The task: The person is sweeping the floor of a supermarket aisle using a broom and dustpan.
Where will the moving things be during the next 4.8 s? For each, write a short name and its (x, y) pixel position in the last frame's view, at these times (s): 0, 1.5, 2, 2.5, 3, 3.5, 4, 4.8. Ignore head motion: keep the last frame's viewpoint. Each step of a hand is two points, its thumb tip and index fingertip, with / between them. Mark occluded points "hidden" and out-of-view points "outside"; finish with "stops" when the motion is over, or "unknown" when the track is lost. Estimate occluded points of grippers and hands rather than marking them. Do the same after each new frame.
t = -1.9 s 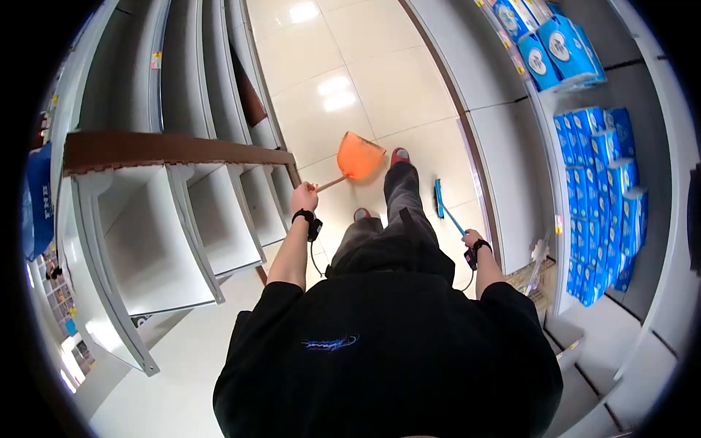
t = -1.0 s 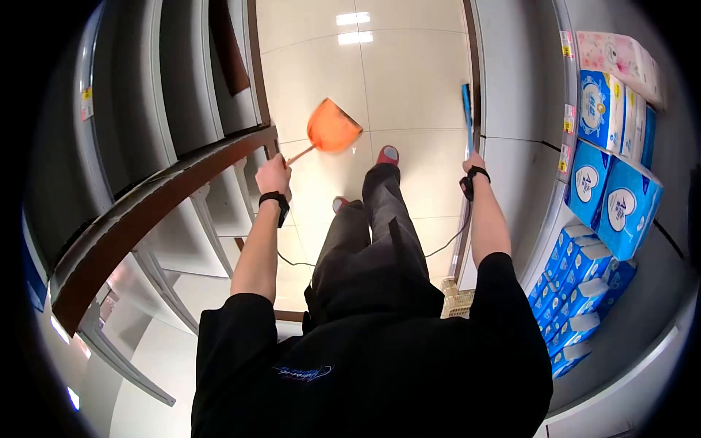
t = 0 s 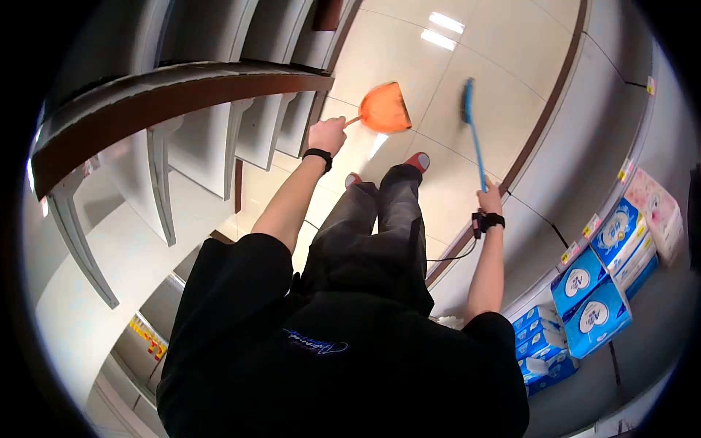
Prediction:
orange dustpan: (384, 108) (356, 93) (408, 16) (434, 4) (438, 2) (440, 1) (432, 1) (404, 4)
blue broom: (468, 102) (442, 200) (530, 96) (511, 49) (443, 9) (530, 45) (418, 3) (512, 86)
left hand: (340, 130)/(339, 127) (330, 91)/(333, 88) (365, 28)/(367, 27) (389, 11)/(389, 9) (392, 11)/(390, 8) (393, 8)/(392, 8) (389, 9)/(390, 7) (361, 4)/(359, 3)
right hand: (482, 192)/(485, 174) (442, 249)/(442, 245) (527, 165)/(527, 156) (503, 93)/(504, 92) (485, 89)/(482, 77) (532, 99)/(531, 94) (472, 81)/(468, 67) (512, 154)/(518, 148)

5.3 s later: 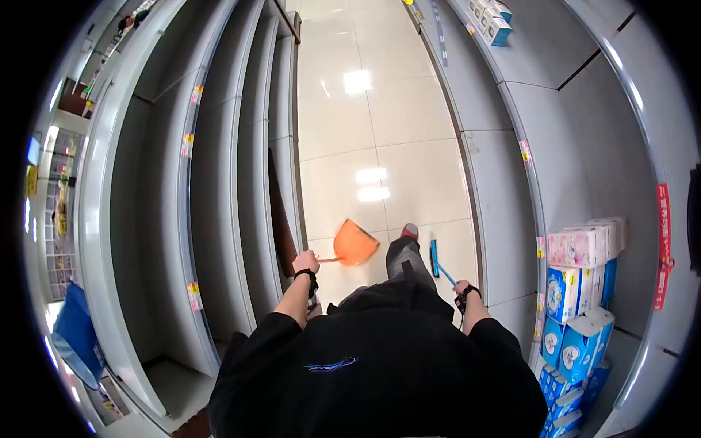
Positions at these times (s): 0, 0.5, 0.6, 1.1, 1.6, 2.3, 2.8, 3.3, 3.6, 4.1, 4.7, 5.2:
orange dustpan: (355, 243) (376, 169) (381, 155) (383, 112) (367, 91) (360, 57) (357, 51) (344, 48) (333, 47) (330, 47) (329, 50) (325, 51)
blue broom: (434, 257) (446, 180) (447, 169) (446, 181) (435, 170) (426, 88) (424, 65) (405, 65) (352, 62) (372, 50) (337, 59) (343, 63)
left hand: (314, 259)/(312, 259) (330, 191)/(325, 193) (334, 177)/(329, 180) (337, 119)/(332, 121) (324, 90)/(320, 92) (319, 56)/(314, 58) (322, 51)/(320, 53) (318, 54)/(317, 55) stops
right hand: (453, 289)/(455, 289) (467, 220)/(463, 221) (466, 214)/(463, 212) (452, 215)/(449, 218) (434, 195)/(432, 195) (407, 100)/(406, 102) (430, 91)/(433, 91) (407, 84)/(410, 86) (379, 77)/(377, 78) (401, 64)/(400, 65) (385, 71)/(379, 71) (370, 73)/(369, 75)

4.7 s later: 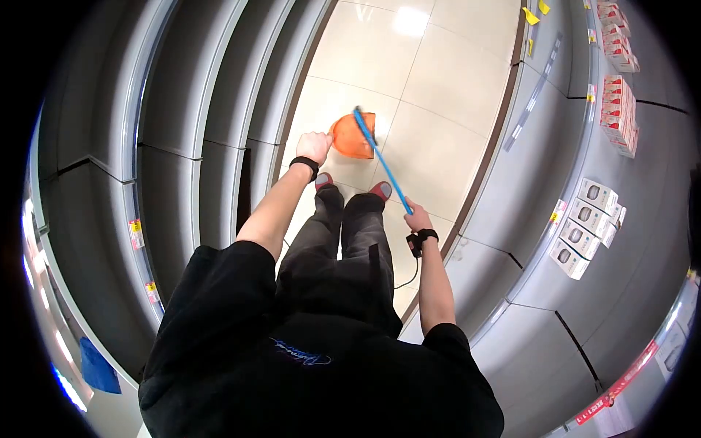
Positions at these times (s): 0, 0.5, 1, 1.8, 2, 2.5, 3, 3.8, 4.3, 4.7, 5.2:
orange dustpan: (352, 136) (345, 136) (324, 139) (337, 118) (353, 105) (405, 38) outside outside outside outside outside
blue broom: (365, 127) (370, 141) (396, 165) (411, 197) (436, 173) (495, 116) (490, 129) (519, 30) (529, 16) outside outside
left hand: (322, 144)/(324, 143) (322, 145)/(325, 143) (307, 152)/(306, 150) (298, 110)/(290, 108) (301, 88)/(292, 87) (346, 23)/(330, 23) outside outside outside stops
right hand: (410, 216)/(407, 197) (392, 203)/(391, 191) (413, 243)/(418, 230) (414, 258)/(415, 263) (431, 234)/(430, 236) (490, 175)/(490, 174) (493, 171)/(493, 177) (534, 78)/(533, 76) (552, 49)/(549, 48) (536, 19)/(534, 22) outside

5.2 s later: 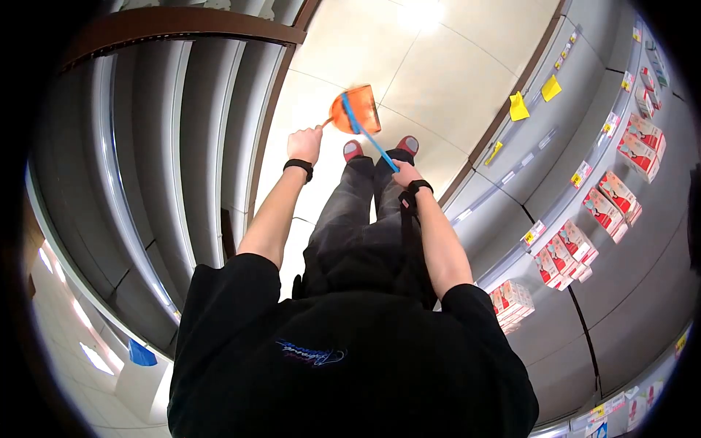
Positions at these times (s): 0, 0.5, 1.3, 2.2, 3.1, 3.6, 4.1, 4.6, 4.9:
orange dustpan: (357, 111) (344, 116) (339, 137) (320, 157) (359, 148) (407, 98) (413, 4) outside outside
blue broom: (350, 113) (432, 98) (421, 137) (394, 154) (446, 182) (491, 111) (494, 149) (505, 90) (509, 56)
left hand: (316, 135)/(314, 134) (314, 144)/(310, 142) (293, 162)/(293, 160) (289, 165)/(290, 164) (293, 150)/(290, 146) (322, 96)/(313, 95) (326, 6)/(316, 9) outside outside
right hand: (398, 174)/(394, 159) (458, 182)/(459, 165) (420, 207)/(425, 193) (415, 238)/(416, 221) (449, 231)/(448, 226) (483, 187)/(487, 175) (492, 187)/(486, 190) (499, 159)/(495, 158) (518, 125)/(514, 123)

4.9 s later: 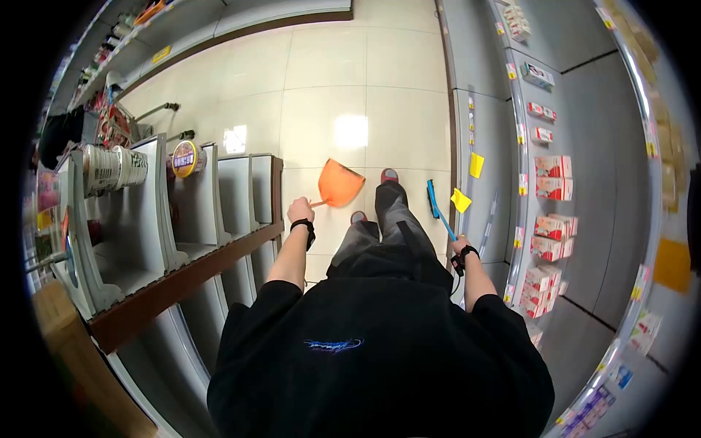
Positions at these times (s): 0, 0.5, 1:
orange dustpan: (340, 184) (335, 152) (328, 138)
blue broom: (433, 198) (413, 131) (367, 104)
left hand: (308, 204)/(305, 206) (318, 175)/(317, 179) (313, 164)/(312, 167)
right hand: (457, 245)/(455, 243) (452, 167)/(451, 164) (393, 141)/(395, 139)

